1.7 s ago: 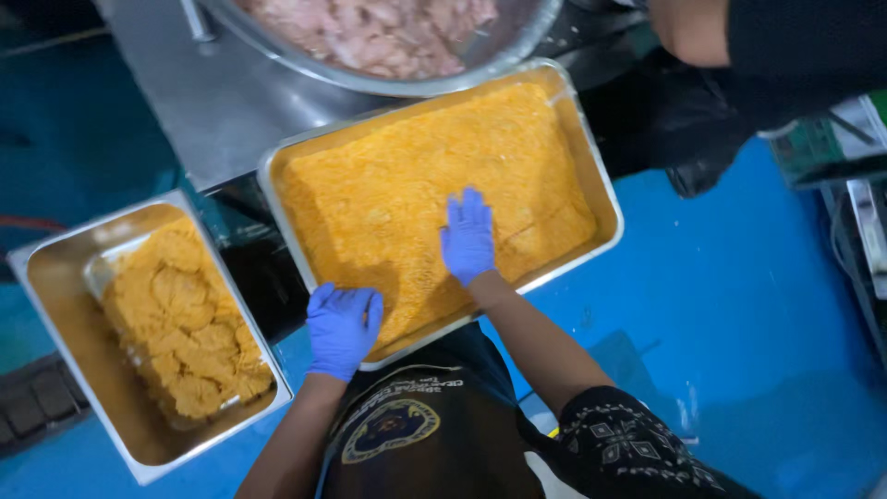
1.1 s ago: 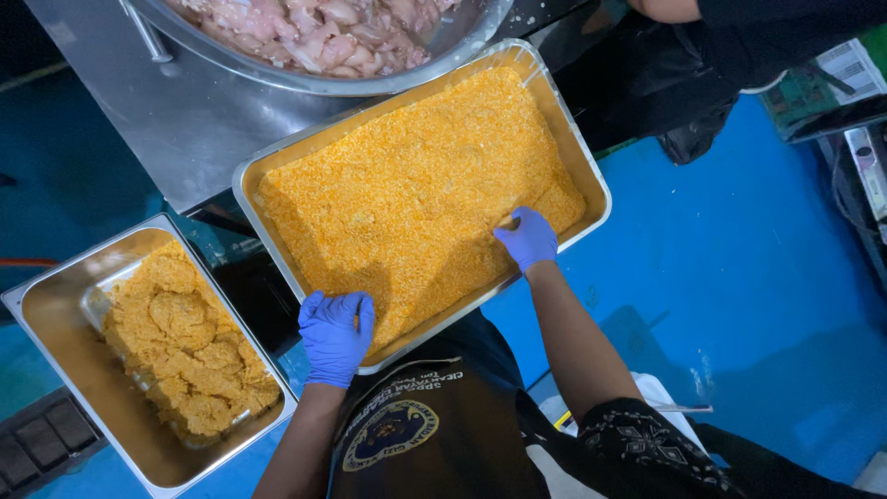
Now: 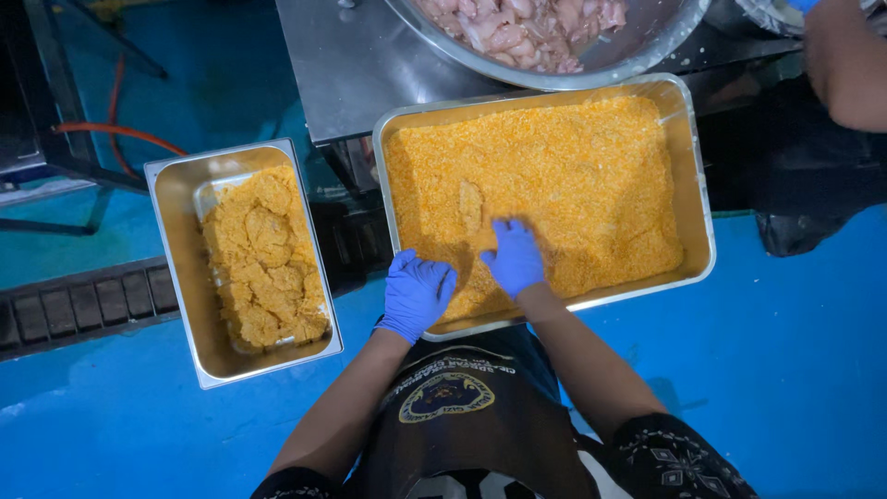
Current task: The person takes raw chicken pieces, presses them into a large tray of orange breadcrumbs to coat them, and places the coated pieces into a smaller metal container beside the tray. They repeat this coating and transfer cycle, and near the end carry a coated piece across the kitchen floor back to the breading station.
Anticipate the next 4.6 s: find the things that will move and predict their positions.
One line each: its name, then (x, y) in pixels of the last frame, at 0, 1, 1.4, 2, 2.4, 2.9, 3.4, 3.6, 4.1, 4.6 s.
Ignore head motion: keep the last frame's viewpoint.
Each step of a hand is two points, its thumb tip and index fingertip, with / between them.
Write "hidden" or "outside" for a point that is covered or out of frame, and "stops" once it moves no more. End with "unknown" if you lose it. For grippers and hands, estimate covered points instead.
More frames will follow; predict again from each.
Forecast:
breaded chicken piece: (471, 205) (480, 197) (483, 193) (484, 206) (475, 209) (468, 213) (469, 215) (490, 208) (483, 200) (472, 182)
left hand: (452, 276)/(445, 276) (462, 268)/(452, 271) (464, 266)/(453, 269) (463, 268)/(454, 269) (464, 266)/(456, 268) (469, 273)/(459, 277) (469, 270)/(458, 273) (472, 269)/(461, 274) (475, 265)/(464, 271) (461, 260)/(453, 268)
right hand: (487, 251)/(497, 222) (441, 224)/(461, 169) (477, 239)/(479, 198) (508, 198)/(512, 175) (457, 231)/(481, 195) (443, 241)/(444, 201) (488, 233)/(487, 210) (487, 233)/(487, 193) (498, 196)/(503, 182) (484, 176)/(478, 173)

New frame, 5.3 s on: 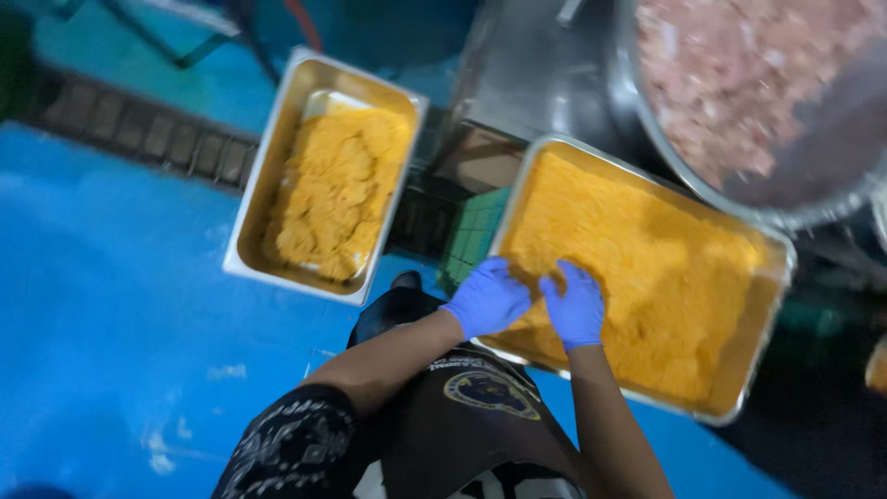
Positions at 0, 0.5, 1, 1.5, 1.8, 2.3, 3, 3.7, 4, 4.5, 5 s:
breaded chicken piece: hidden hidden hidden (657, 325) (623, 309) (562, 260) (562, 259) (563, 256) (559, 257) stops
right hand: (539, 281)/(559, 261) (619, 318)/(650, 314) (672, 318)/(664, 317) (685, 322)/(682, 313) (641, 309)/(640, 300) (559, 317)/(586, 302) (529, 281)/(563, 248) (546, 278)/(570, 240) (569, 259)/(583, 242) (548, 274)/(577, 249) (540, 294)/(576, 265)

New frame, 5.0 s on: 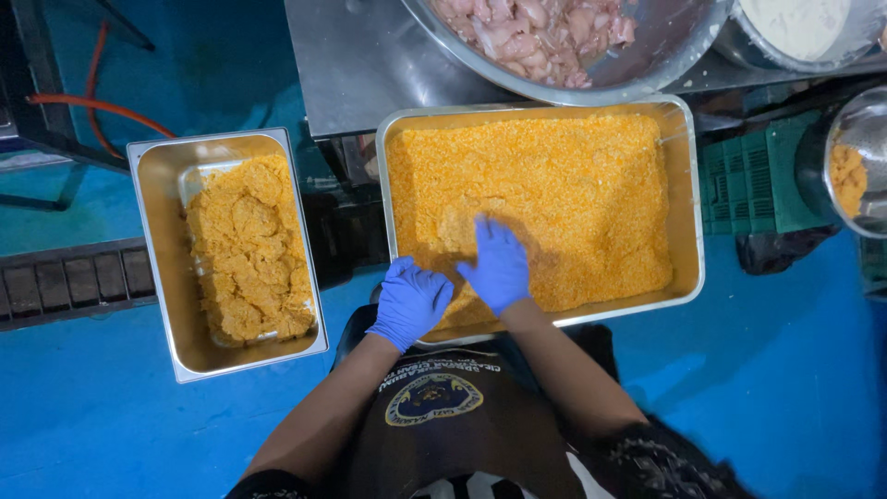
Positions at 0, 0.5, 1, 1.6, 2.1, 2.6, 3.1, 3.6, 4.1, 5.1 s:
breaded chicken piece: (464, 226) (483, 221) (463, 220) (492, 196) (255, 221) hidden hidden hidden hidden hidden
breaded chicken piece: hidden hidden hidden hidden hidden hidden hidden (577, 196) (564, 200) (456, 230)
left hand: (448, 288)/(437, 290) (449, 288)/(439, 289) (449, 286)/(439, 289) (445, 286)/(434, 292) (440, 271)/(438, 243) (439, 286)/(431, 295) (458, 284)/(452, 284) (460, 290)/(454, 290) (457, 291)/(449, 294) (456, 292)/(445, 294)
right hand: (457, 269)/(478, 224) (492, 228)/(499, 206) (470, 233)/(462, 201) (498, 195)/(495, 183) (280, 214)/(278, 204) (492, 266)/(504, 227) (601, 200)/(600, 213) (596, 179)/(582, 173) (592, 174)/(568, 177) (512, 261)/(528, 224)

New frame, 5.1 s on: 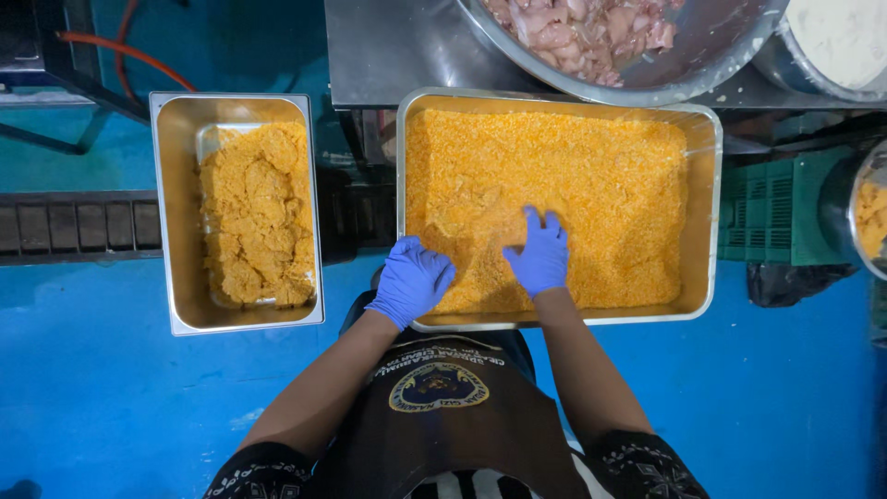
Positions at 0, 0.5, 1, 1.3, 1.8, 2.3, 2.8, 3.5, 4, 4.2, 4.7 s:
breaded chicken piece: (457, 212) (455, 213) (452, 214) (451, 215) (450, 212) (479, 217) (498, 195) (218, 220) hidden hidden hidden
left hand: (450, 271)/(439, 271) (450, 272)/(439, 271) (447, 280)/(434, 287) (448, 276)/(436, 284) (448, 274)/(435, 282) (445, 270)/(428, 282) (439, 271)/(427, 282) (439, 254)/(431, 252) (433, 265)/(420, 273) (439, 261)/(422, 271) (443, 261)/(428, 271)
right hand: (508, 250)/(527, 215) (461, 229)/(482, 189) (435, 258)/(430, 210) (460, 238)/(465, 196) (458, 220)/(453, 194) (505, 192)/(502, 190) (512, 197)/(521, 188) (351, 176)/(351, 162) (525, 220)/(533, 211) (612, 205)/(603, 215) (621, 151)/(600, 151)

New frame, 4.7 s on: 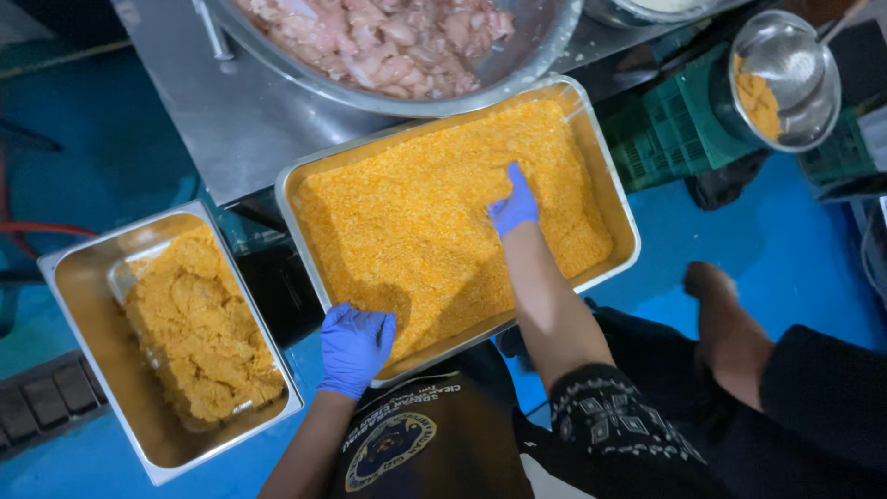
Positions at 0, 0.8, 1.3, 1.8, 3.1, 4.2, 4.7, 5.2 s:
breaded chicken piece: (498, 184) (388, 262) (395, 264) (402, 266) (396, 236) hidden hidden hidden
left hand: (391, 316)/(380, 331) (387, 320)/(376, 328) (384, 319)/(373, 328) (380, 323)/(369, 332) (372, 326)/(363, 338) (381, 316)/(369, 327) stops
right hand: (513, 146)/(498, 151) (418, 285)/(412, 268) (387, 290)/(392, 252) (399, 305)/(391, 265) (396, 248)/(395, 235) (443, 157)/(462, 169) (393, 160)/(399, 158) (502, 134)/(473, 133)

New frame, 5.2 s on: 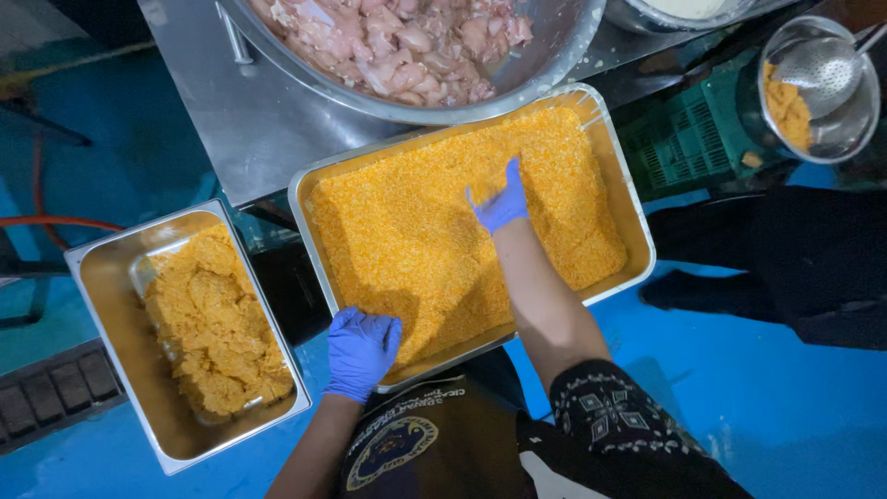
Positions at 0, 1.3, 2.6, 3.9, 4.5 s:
breaded chicken piece: (488, 187) (459, 245) (418, 279) (417, 268) (319, 294)
left hand: (396, 321)/(387, 334) (390, 344)/(381, 356) (387, 344)/(380, 348) (391, 337)/(379, 344) (383, 324)/(372, 333)
right hand: (515, 150)/(487, 147) (454, 240)/(452, 231) (423, 281)/(426, 270) (406, 270)/(416, 249) (324, 292)/(319, 276)

